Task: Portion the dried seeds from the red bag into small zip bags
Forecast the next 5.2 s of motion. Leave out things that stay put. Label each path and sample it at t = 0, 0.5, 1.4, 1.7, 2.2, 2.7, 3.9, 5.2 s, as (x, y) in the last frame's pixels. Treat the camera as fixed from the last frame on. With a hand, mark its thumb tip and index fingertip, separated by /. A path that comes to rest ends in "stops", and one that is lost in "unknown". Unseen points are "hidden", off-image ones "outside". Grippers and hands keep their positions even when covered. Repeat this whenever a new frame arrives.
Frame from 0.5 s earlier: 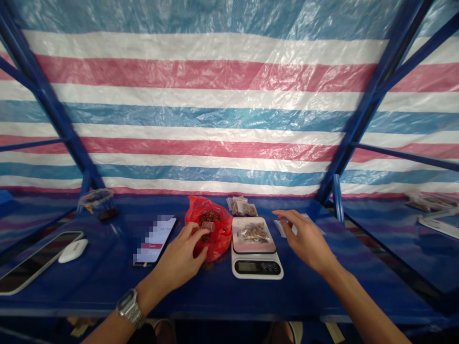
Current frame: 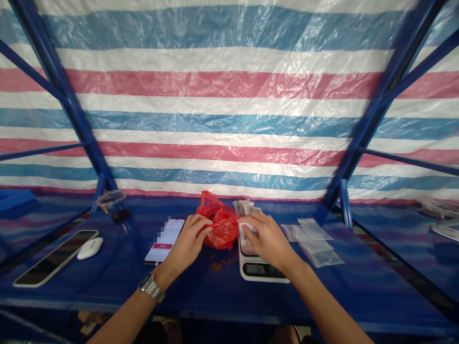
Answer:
red plastic bag of seeds: (219, 224) (210, 223) (212, 221) (207, 223) stops
small clear zip bag: (248, 239) (248, 239) (256, 230) (251, 229) (248, 233) (248, 226) (250, 216) (244, 217)
left hand: (210, 227)/(215, 228) (196, 221)/(188, 210) (193, 224)/(191, 210) (247, 240)/(235, 217) (245, 226)/(250, 215) (241, 214)/(247, 216) (248, 212)/(250, 214) (241, 209)/(243, 216)
right hand: (244, 226)/(236, 223) (225, 230)/(215, 230) (254, 231)/(251, 222) (252, 228)/(249, 218) (255, 225)/(250, 225) (254, 211)/(256, 209) (254, 207)/(258, 196) (245, 210)/(247, 198)

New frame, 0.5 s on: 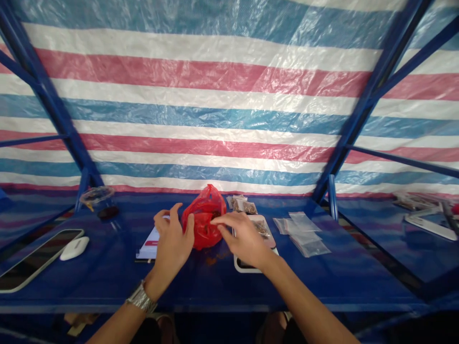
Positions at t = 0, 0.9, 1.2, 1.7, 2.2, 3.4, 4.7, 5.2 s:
small clear zip bag: (261, 228) (250, 224) (247, 223) (243, 228) (242, 221) (245, 213) (239, 214) (240, 215)
left hand: (191, 217)/(182, 205) (187, 220)/(186, 205) (241, 235)/(230, 212) (240, 221)/(244, 210) (236, 209)/(242, 211) (242, 207)/(244, 209) (236, 204)/(238, 211) (233, 205)/(236, 212)
right hand: (220, 225)/(210, 226) (248, 226)/(245, 216) (247, 222)/(244, 213) (250, 219)/(245, 219) (249, 206)/(250, 204) (249, 202)/(253, 191) (240, 205)/(242, 194) (236, 206)/(239, 199)

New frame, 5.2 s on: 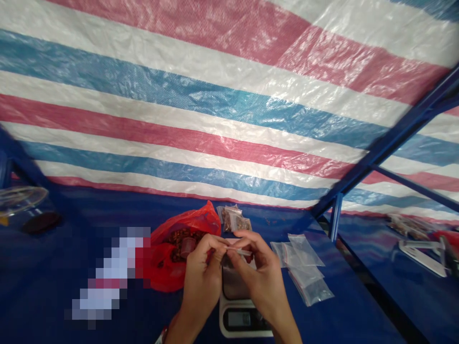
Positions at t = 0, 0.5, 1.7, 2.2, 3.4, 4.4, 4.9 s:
small clear zip bag: (233, 256) (267, 224) (254, 224) stops
small clear zip bag: hidden hidden (299, 244) (268, 249) (230, 265) (167, 247) (150, 239)
left hand: (225, 244)/(229, 255) (187, 232)/(195, 232) (210, 247)/(216, 251) (257, 251)/(254, 235) (218, 249)/(225, 241) (153, 269)/(165, 246) (168, 253)/(161, 232)
right hand: (231, 250)/(235, 235) (268, 221)/(272, 217) (307, 251)/(307, 243) (277, 251)/(273, 233) (251, 259)/(241, 247) (202, 247)/(189, 240) (203, 253)/(194, 241)

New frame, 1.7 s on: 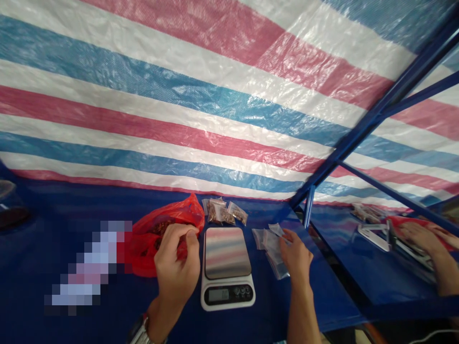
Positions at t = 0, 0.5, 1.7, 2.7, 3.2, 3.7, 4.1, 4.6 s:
small clear scoop cup: (172, 237) (172, 237) (172, 237) (178, 233) (181, 233) (177, 228) (188, 220) (176, 229)
small clear zip bag: (277, 232) (245, 233) (211, 247) (152, 237) (134, 229) (150, 229) (161, 229) (171, 237)
left hand: (192, 233)/(198, 235) (235, 234)/(234, 223) (198, 231)/(206, 227) (137, 257)/(150, 236) (153, 241)/(145, 223) unknown
right hand: (283, 238)/(284, 231) (253, 234)/(251, 220) (229, 242)/(222, 233) (187, 236)/(174, 230) (187, 241)/(179, 231) (182, 237)/(172, 228) (192, 224)/(183, 216) (185, 229)/(164, 228)

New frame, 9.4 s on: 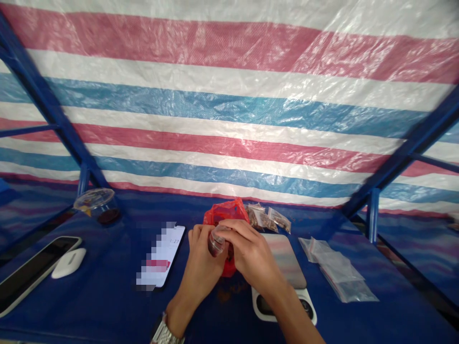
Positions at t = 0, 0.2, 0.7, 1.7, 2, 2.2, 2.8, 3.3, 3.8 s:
small clear scoop cup: (219, 237) (229, 219) (230, 231) (221, 225) (214, 228) (218, 225) (225, 229) (230, 233) (230, 233)
small clear zip bag: (215, 245) (209, 237) (205, 238) (207, 235) (208, 235) (208, 234) (211, 237) (283, 257) (288, 257)
left hand: (221, 239)/(221, 235) (216, 233)/(211, 232) (209, 239)/(202, 232) (210, 233)/(210, 233) (211, 235)/(213, 232) (213, 231)/(210, 230) (215, 234)/(208, 223) (242, 250)/(233, 223) (239, 248)/(243, 236)
right hand: (235, 237)/(213, 234) (242, 230)/(224, 223) (237, 232)/(227, 226) (229, 232)/(220, 221) (223, 232)/(209, 225) (226, 228)/(215, 219) (222, 245)/(218, 241) (281, 233)/(275, 229) (306, 221)/(295, 219)

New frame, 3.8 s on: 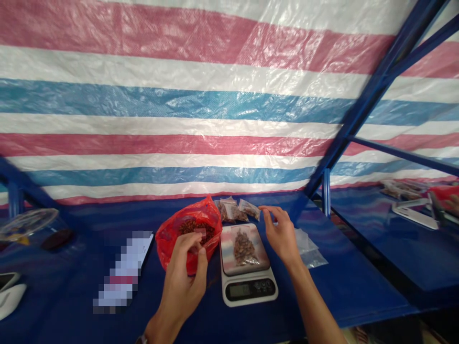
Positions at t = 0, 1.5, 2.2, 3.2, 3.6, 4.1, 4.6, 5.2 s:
small clear zip bag: (245, 247) (243, 245) (232, 244) (241, 248) (242, 248) (208, 242) (198, 251) (225, 239)
left hand: (199, 248)/(202, 236) (205, 239)/(210, 231) (226, 247)/(232, 235) (215, 240)/(223, 231) (217, 240)/(224, 232) (203, 243)/(206, 234) (197, 245)/(205, 238) (216, 249)/(218, 228)
right hand: (265, 209)/(258, 209) (248, 222)/(243, 226) (241, 228)/(238, 225) (261, 219)/(255, 218) (245, 230)/(242, 228) (208, 228)/(208, 215) (193, 233)/(192, 224) (232, 230)/(230, 224)

